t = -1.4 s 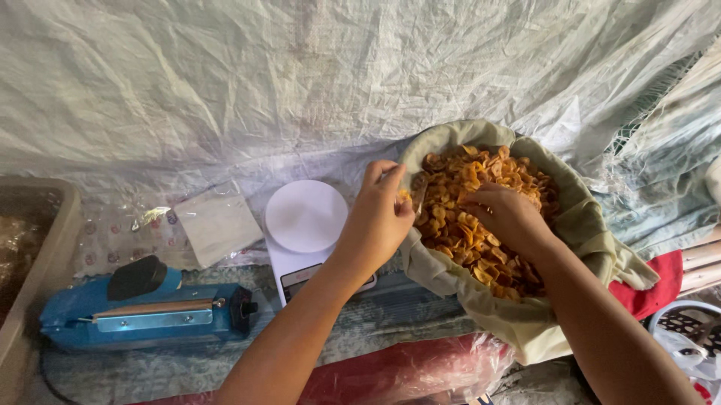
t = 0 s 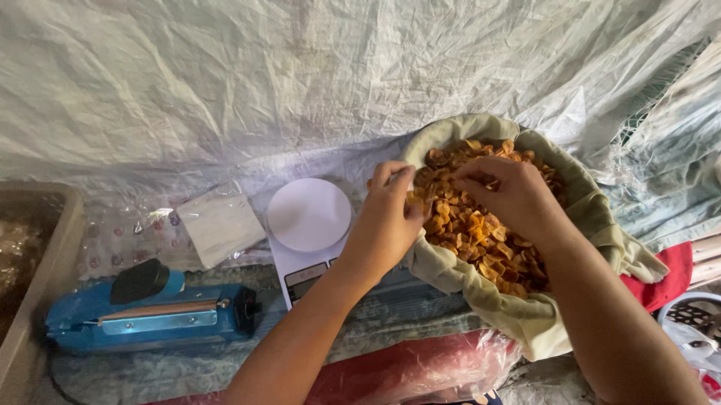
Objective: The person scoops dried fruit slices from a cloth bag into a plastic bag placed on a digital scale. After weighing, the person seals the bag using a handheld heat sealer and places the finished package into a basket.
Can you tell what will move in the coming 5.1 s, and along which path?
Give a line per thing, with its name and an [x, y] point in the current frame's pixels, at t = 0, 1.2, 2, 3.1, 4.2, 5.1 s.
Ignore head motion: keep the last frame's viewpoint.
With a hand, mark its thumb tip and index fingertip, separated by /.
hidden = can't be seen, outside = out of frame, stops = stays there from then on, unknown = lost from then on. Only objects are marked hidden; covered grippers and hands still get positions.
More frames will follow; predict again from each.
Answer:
clear plastic bag of dried fruit slices: [418, 200] [422, 197] [420, 201] [420, 200] [409, 203] [360, 207]
left hand: [416, 208]/[413, 168] [417, 211]/[414, 173] [414, 212]/[412, 172] [416, 207]/[413, 168] [407, 209]/[402, 167] [341, 183]/[347, 168]
right hand: [459, 188]/[456, 173] [451, 221]/[446, 204] [449, 213]/[449, 207] [458, 180]/[455, 170] [433, 169]/[423, 150] [383, 183]/[382, 180]

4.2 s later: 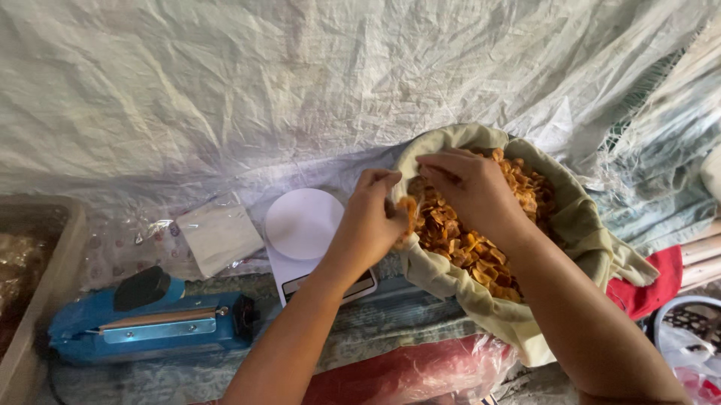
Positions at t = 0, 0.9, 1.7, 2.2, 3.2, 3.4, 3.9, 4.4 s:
clear plastic bag of dried fruit slices: [407, 209] [360, 213] [299, 213] [293, 223] [306, 221] [326, 234] [327, 229] [305, 190]
left hand: [405, 215]/[399, 176] [341, 190]/[347, 177] [291, 236]/[283, 219] [295, 252]/[303, 237] [285, 247]/[283, 243] [294, 239]/[283, 229] [288, 200]/[278, 171] [281, 173]/[295, 167]
right hand: [429, 176]/[419, 159] [381, 190]/[380, 188] [346, 208]/[319, 207] [387, 213]/[379, 205] [351, 237]/[340, 220] [341, 207]/[352, 205] [346, 180]/[337, 175] [309, 145]/[316, 132]

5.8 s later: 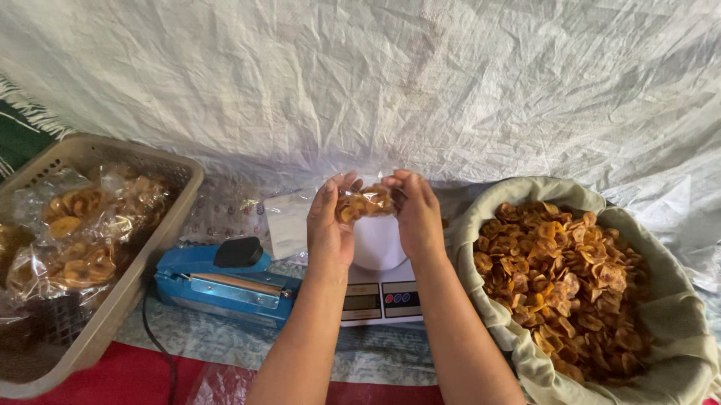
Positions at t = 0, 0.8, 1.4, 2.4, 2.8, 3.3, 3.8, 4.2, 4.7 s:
clear plastic bag of dried fruit slices: [365, 200] [373, 207] [380, 211] [362, 201] [373, 207] [380, 210] [376, 212] [371, 217] [276, 259]
left hand: [330, 185]/[340, 176] [342, 188]/[355, 189] [350, 188]/[361, 186] [320, 186]/[327, 183] [345, 189]/[351, 182] [350, 189]/[356, 185] [346, 185]/[353, 180] [344, 182]/[350, 179] [250, 299]/[249, 280]
right hand: [413, 179]/[398, 177] [397, 183]/[392, 183] [440, 175]/[410, 169] [406, 188]/[395, 185] [396, 191]/[393, 179] [414, 178]/[404, 179] [406, 182]/[393, 184] [392, 183]/[381, 183] [275, 239]/[259, 223]

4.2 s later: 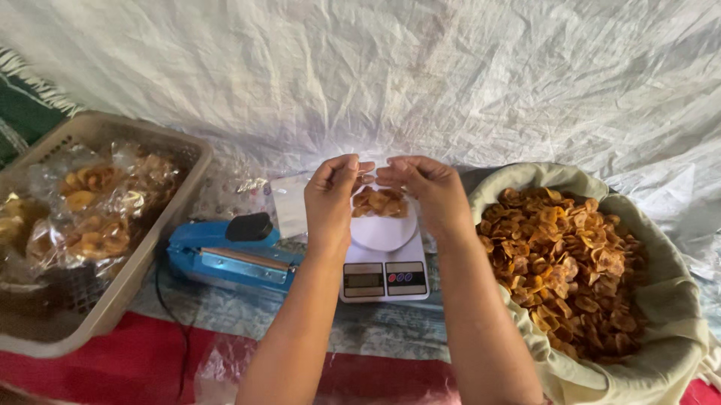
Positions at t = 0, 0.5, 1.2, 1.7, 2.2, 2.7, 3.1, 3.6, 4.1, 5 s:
clear plastic bag of dried fruit slices: [379, 198] [284, 236] [220, 261] [211, 259] [216, 269] [225, 269] [216, 265] [207, 267] [218, 267] [227, 237]
left hand: [353, 162]/[359, 160] [259, 274]/[257, 256] [225, 282]/[218, 264] [209, 277]/[196, 263] [220, 276]/[195, 264] [225, 278]/[198, 262] [236, 281]/[194, 262] [238, 281]/[182, 263] [238, 277]/[186, 264] [207, 286]/[189, 280]
right hand: [400, 164]/[390, 164] [283, 217]/[268, 201] [241, 285]/[218, 281] [244, 312]/[214, 272] [258, 305]/[234, 266] [253, 291]/[234, 250] [223, 283]/[205, 244] [220, 282]/[202, 249] [232, 261]/[208, 235] [258, 272]/[241, 254]

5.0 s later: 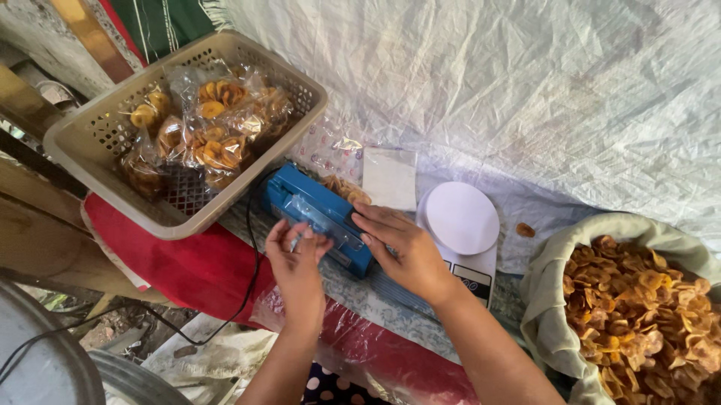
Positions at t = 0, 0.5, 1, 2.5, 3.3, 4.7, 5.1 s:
clear plastic bag of dried fruit slices: [337, 194] [339, 193] [338, 192] [336, 191] [346, 196] [344, 194] [404, 229]
left hand: [308, 232]/[291, 220] [320, 223]/[323, 234] [322, 224]/[325, 235] [328, 218]/[334, 229] [328, 222]/[335, 231] [333, 224]/[339, 229] [404, 217]/[408, 227]
right hand: [363, 238]/[354, 216] [366, 241]/[353, 218] [369, 244]/[351, 216] [364, 235]/[345, 203] [368, 245]/[355, 218] [368, 239]/[357, 213] [422, 241]/[428, 189]

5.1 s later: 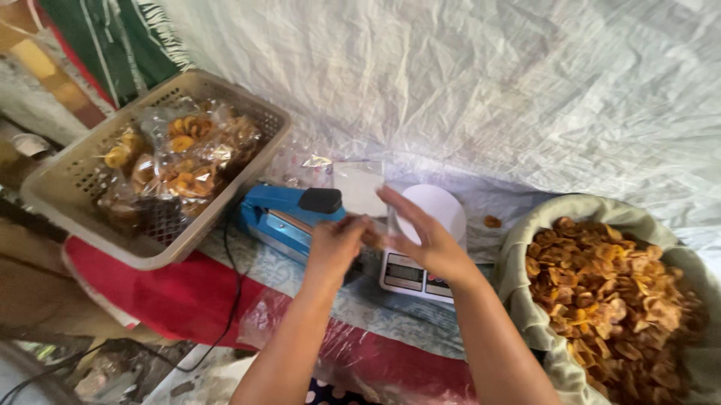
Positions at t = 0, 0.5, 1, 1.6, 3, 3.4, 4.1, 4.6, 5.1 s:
clear plastic bag of dried fruit slices: [370, 233] [443, 256] [436, 264] [446, 252] [443, 251] [212, 110] [231, 153] stops
left hand: [367, 221]/[373, 231] [440, 226]/[423, 195] [434, 250]/[442, 241] [437, 246]/[440, 228] [426, 238]/[433, 235] [178, 84]/[175, 85] [383, 268]/[390, 254] [364, 238]/[365, 227] [366, 224]/[369, 217]
right hand: [382, 240]/[382, 192] [454, 254]/[441, 238] [445, 256]/[430, 244] [456, 251]/[446, 235] [442, 257]/[430, 246] [442, 233]/[434, 221] [366, 227]/[368, 213] [376, 226]/[374, 216] [373, 224]/[370, 211]

